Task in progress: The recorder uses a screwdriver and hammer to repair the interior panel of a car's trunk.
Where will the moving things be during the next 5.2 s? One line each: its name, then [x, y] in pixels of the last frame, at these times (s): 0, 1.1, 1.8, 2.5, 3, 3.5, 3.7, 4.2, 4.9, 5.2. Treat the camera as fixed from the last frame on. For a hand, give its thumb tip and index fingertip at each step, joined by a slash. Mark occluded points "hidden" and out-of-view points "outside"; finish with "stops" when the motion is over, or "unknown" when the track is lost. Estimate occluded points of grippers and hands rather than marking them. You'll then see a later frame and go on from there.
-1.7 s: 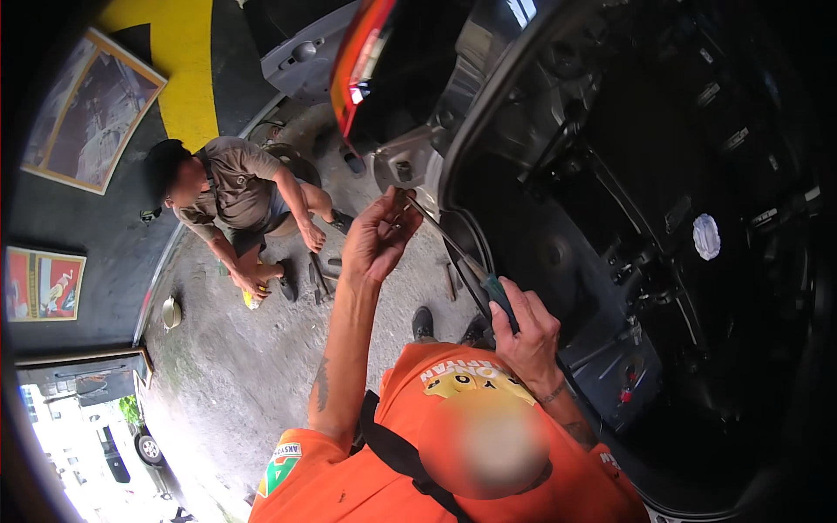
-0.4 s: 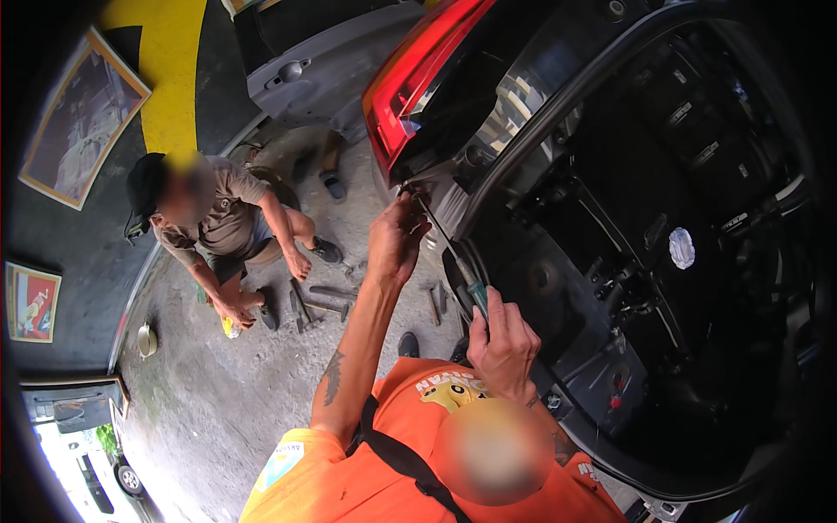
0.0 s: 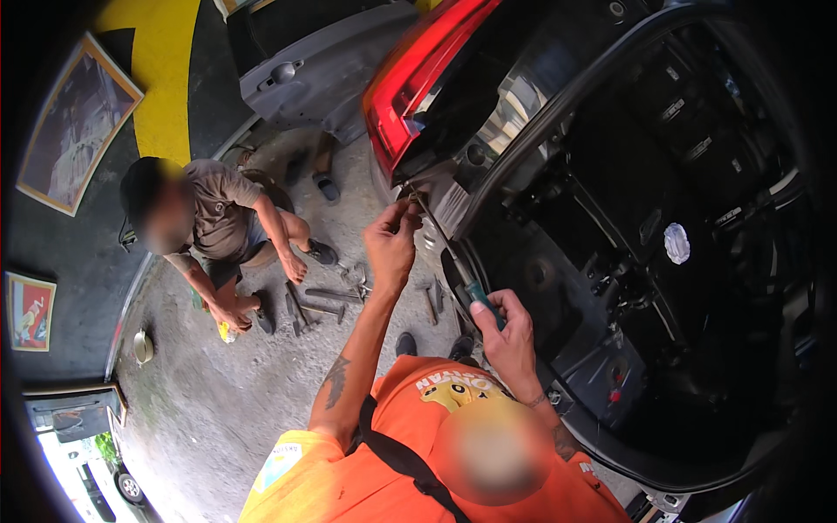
green-handled screwdriver: [460, 263] [457, 265] [459, 254] [459, 266] [467, 269] [543, 312] [534, 343] [537, 347] hidden hidden
white cloth pad: [676, 242] [676, 242] [676, 242] [676, 242] [676, 242] [676, 242] [676, 242] [676, 242] [666, 263] [547, 324]
left hand: [414, 208]/[414, 199] [411, 209]/[409, 201] [400, 210]/[402, 201] [400, 206]/[400, 200] [388, 207]/[388, 198] [389, 205]/[384, 194] [368, 210]/[361, 199] [350, 223]/[336, 202] [385, 281]/[380, 282] [492, 354]/[474, 328]
right hand: [480, 304]/[487, 301] [483, 292]/[474, 311] [483, 292]/[490, 289] [480, 294]/[479, 299] [474, 293]/[479, 292] [549, 334]/[553, 322] [543, 348]/[546, 341] [656, 260]/[658, 264] [661, 280]/[663, 278] [556, 325]/[549, 327]

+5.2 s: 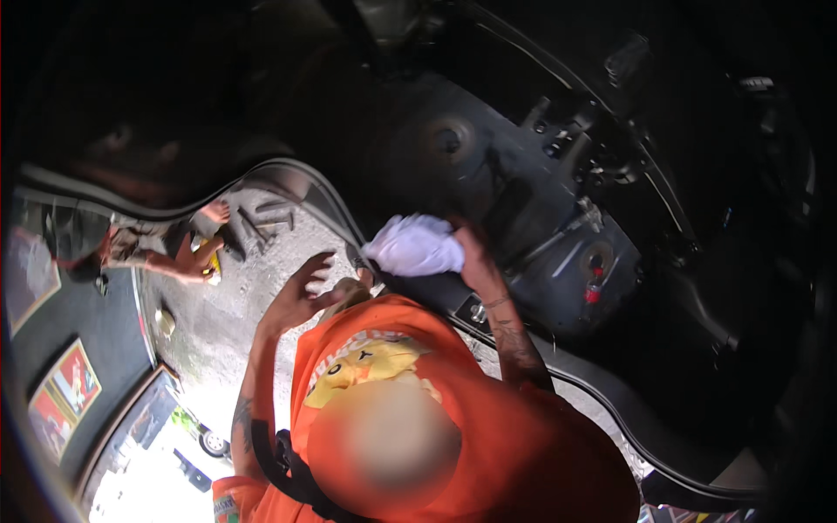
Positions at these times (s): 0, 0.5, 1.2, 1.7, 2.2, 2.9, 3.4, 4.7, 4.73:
white cloth pad: [416, 246] [286, 302] [282, 313] [289, 297] [236, 307] [141, 266] [152, 231] [138, 241] [136, 243]
claw hammer with dark metal handle: hidden hidden [397, 188] [396, 177] [308, 282] [216, 307] [172, 285] [130, 254] [127, 256]
left hand: [339, 297]/[329, 257] [299, 310]/[299, 299] [299, 345]/[296, 325] [300, 333]/[296, 312] [251, 312]/[246, 301] [146, 269]/[143, 255] [150, 235]/[145, 221] [142, 234]/[137, 225] [141, 233]/[136, 225]
right hand: [458, 231]/[448, 232] [367, 274]/[367, 276] [405, 232]/[408, 227] [413, 201]/[420, 193] [346, 297]/[355, 291] [312, 281]/[322, 266] [252, 230]/[256, 211] [214, 197]/[209, 168] [212, 201]/[207, 170]

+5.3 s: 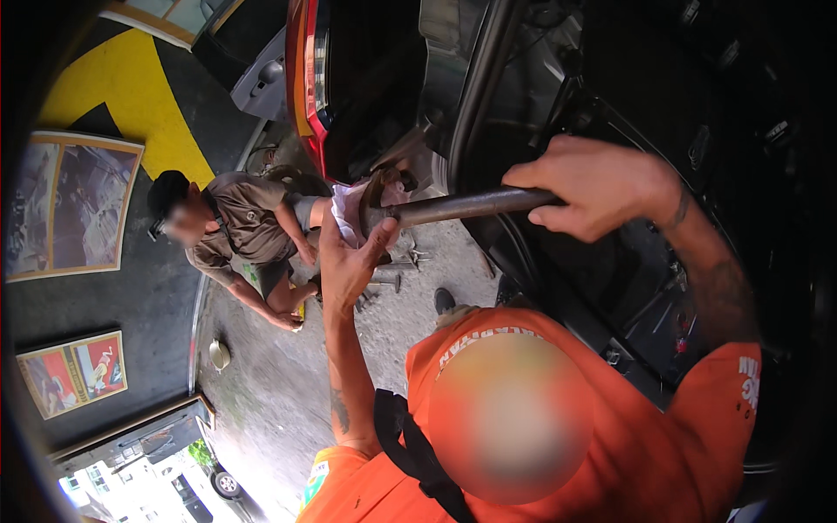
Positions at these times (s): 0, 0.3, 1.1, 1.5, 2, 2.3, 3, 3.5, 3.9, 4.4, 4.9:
white cloth pad: [356, 212] [363, 208] [363, 205] [364, 203] [360, 205] [359, 207] [376, 216] [405, 246] [403, 266] [416, 268] [419, 273]
claw hammer with dark metal handle: [451, 208] [458, 209] [457, 221] [452, 230] [442, 234] [448, 229] [459, 204] [485, 261] [522, 273] [544, 275] [540, 284]
left hand: [392, 222]/[368, 184] [398, 235]/[347, 186] [379, 230]/[358, 191] [376, 224]/[351, 193] [383, 216]/[354, 189] [387, 219]/[347, 192] [394, 245]/[357, 226] [395, 262]/[388, 240] [387, 272]/[387, 257] [404, 272]/[402, 261] [405, 283]/[405, 271]
right hand: [543, 221]/[537, 207] [550, 228]/[517, 209] [544, 249]/[506, 216] [540, 265]/[511, 226] [532, 278]/[508, 235] [539, 262]/[511, 233] [550, 199]/[539, 195] [569, 266]/[543, 251] [593, 287]/[572, 265] [608, 290]/[587, 262] [603, 299]/[583, 275]

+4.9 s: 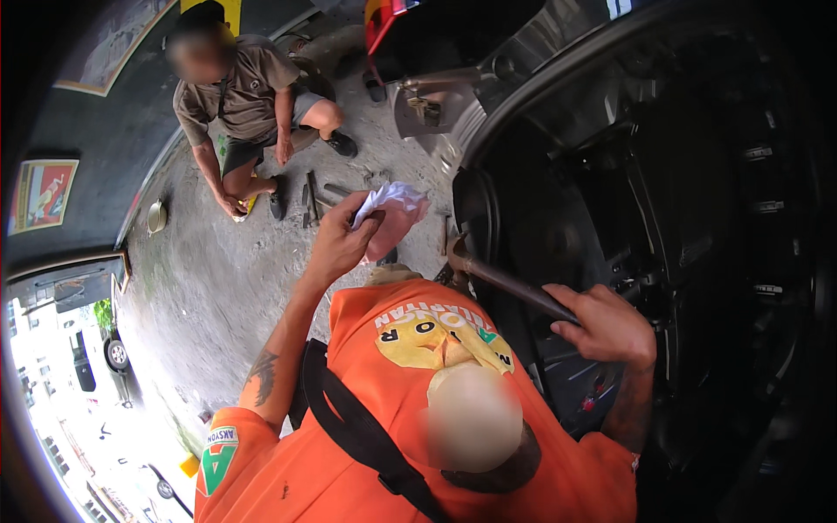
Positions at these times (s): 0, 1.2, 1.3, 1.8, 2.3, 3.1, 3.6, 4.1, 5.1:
white cloth pad: [392, 216] [406, 215] [393, 211] [349, 177] [356, 176] [373, 223] [377, 225] [382, 198] [384, 164]
claw hammer with dark metal handle: [507, 284] [481, 302] [474, 299] [463, 262] [491, 280] [559, 295] [602, 326] hidden hidden
left hand: [374, 219]/[380, 207] [388, 226]/[397, 208] [377, 222]/[384, 202] [334, 184]/[336, 169] [340, 178]/[341, 160] [351, 200]/[359, 198] [359, 217]/[384, 197] [391, 161]/[389, 154] [382, 125]/[381, 108]
right hand: [561, 328]/[551, 296] [547, 352]/[545, 313] [543, 352]/[540, 309] [533, 324]/[524, 280] [528, 331]/[517, 297] [583, 351]/[574, 314] [585, 348]/[584, 354] [575, 374]/[575, 375] [501, 214]/[507, 202]

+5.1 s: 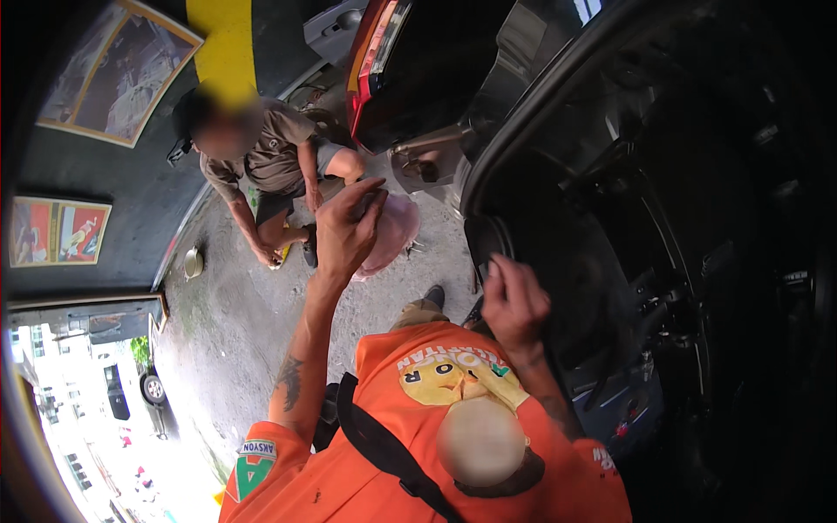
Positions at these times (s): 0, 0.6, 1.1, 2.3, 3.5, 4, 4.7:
white cloth pad: [388, 233] [387, 277] [390, 274] [394, 274] [540, 246] [530, 244] [530, 244]
left hand: [381, 198]/[379, 181] [388, 247]/[388, 233] [392, 253]/[389, 232] [397, 262]/[399, 240] [517, 239]/[514, 222] [510, 288]/[514, 288] [505, 289]/[503, 292]
right hand: [498, 265]/[501, 254] [424, 173]/[429, 176] [436, 170]/[443, 177] [436, 167]/[444, 172] [557, 313]/[556, 312] [512, 294]/[513, 294] [511, 296]/[516, 292]

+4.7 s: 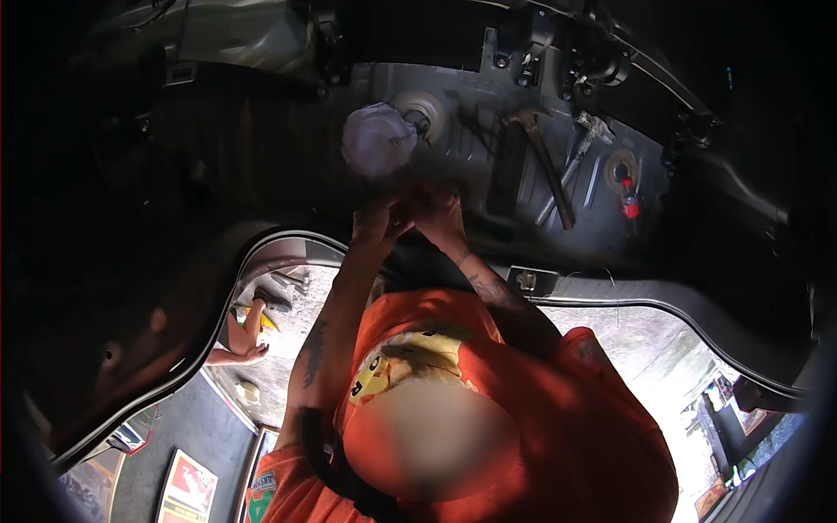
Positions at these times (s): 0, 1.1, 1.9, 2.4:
left hand: [401, 197]/[404, 197] [361, 254]/[368, 249] [332, 272]/[339, 267] [277, 314]/[285, 305]
right hand: [410, 198]/[411, 190] [508, 146]/[505, 126] [515, 192]/[514, 189] [521, 190]/[520, 182]

